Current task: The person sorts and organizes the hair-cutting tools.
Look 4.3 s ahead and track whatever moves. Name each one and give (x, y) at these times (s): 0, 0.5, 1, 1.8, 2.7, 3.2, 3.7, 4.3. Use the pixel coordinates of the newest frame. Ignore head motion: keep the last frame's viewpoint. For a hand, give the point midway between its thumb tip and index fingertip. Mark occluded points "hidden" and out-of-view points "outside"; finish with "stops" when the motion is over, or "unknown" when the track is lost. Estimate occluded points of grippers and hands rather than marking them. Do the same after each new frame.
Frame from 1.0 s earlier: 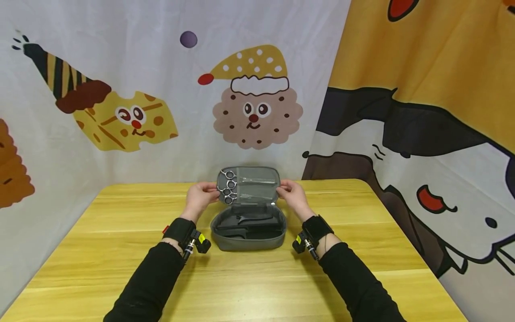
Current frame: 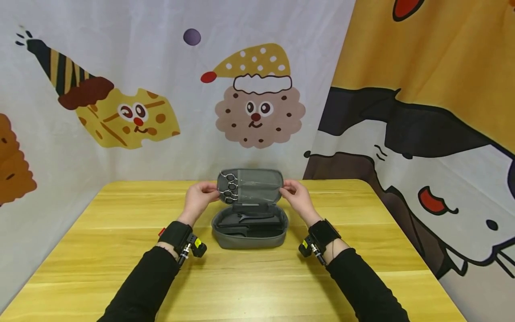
left hand: (220, 191) (219, 194) (217, 200) (217, 208) (218, 215) (219, 216) (218, 214) (239, 207)
right hand: (282, 188) (283, 192) (283, 199) (282, 209) (283, 217) (283, 218) (283, 217) (283, 209)

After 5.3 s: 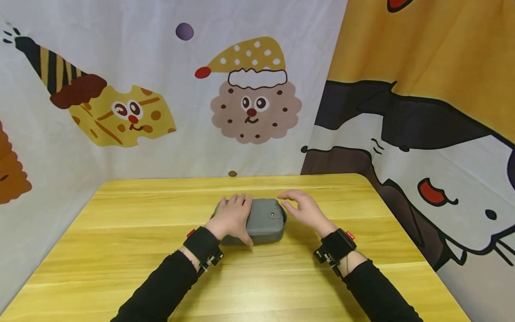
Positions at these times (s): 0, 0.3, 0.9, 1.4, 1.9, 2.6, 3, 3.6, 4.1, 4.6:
left hand: (254, 220) (253, 220) (253, 220) (251, 217) (243, 214) (237, 214) stops
right hand: (281, 201) (282, 200) (283, 206) (281, 209) (277, 215) (269, 224) (272, 222) (268, 212) stops

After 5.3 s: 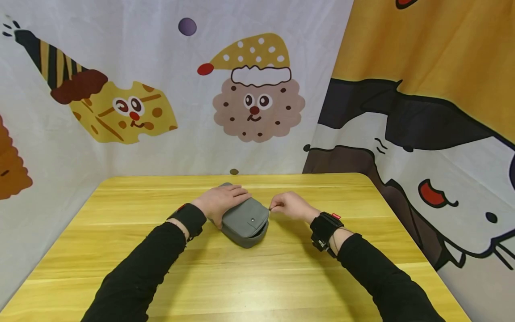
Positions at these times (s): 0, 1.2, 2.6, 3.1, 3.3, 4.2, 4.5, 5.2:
gray zippered tool case: (243, 216) (242, 214) (240, 206) (241, 202) stops
left hand: (238, 213) (238, 212) (242, 205) stops
right hand: (272, 212) (276, 210) (279, 210) (280, 207) (279, 209) (263, 216) (259, 218) (255, 221)

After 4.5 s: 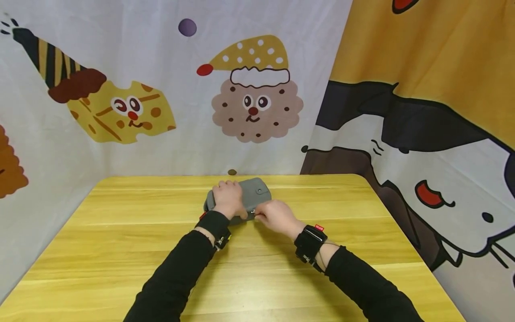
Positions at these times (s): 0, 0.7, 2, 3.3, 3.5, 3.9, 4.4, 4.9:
gray zippered tool case: (239, 200) (240, 201) (244, 203) (248, 204) (249, 205) (250, 203) stops
left hand: (241, 202) (241, 201) (248, 201) (253, 204) (252, 205) (251, 203) (245, 207) (246, 219)
right hand: (257, 219) (254, 221) (261, 202) (259, 203) (259, 202) (259, 201) stops

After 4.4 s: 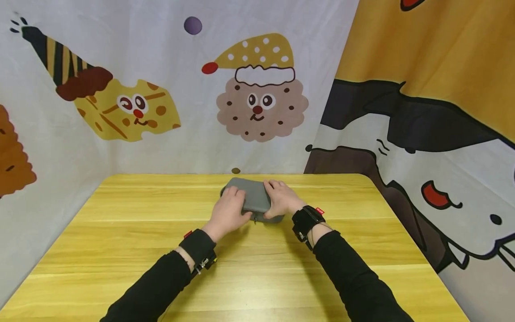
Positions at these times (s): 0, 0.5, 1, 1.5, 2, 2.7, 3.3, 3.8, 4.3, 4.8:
left hand: (249, 206) (249, 218) (251, 222) (255, 222) (252, 219) (250, 216) (252, 217) (249, 217) (241, 215) (230, 212)

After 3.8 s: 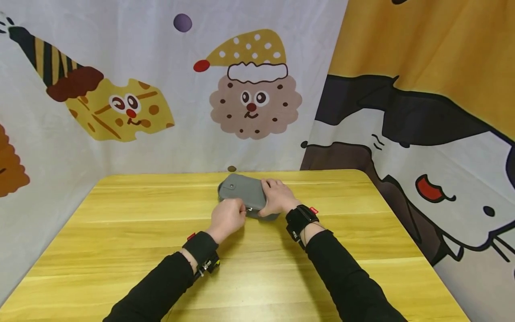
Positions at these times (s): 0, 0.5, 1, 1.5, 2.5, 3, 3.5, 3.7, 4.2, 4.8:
left hand: (244, 215) (236, 213) (226, 211) (216, 207) (213, 204) (210, 201) (210, 197) (211, 195) (214, 188) (214, 190)

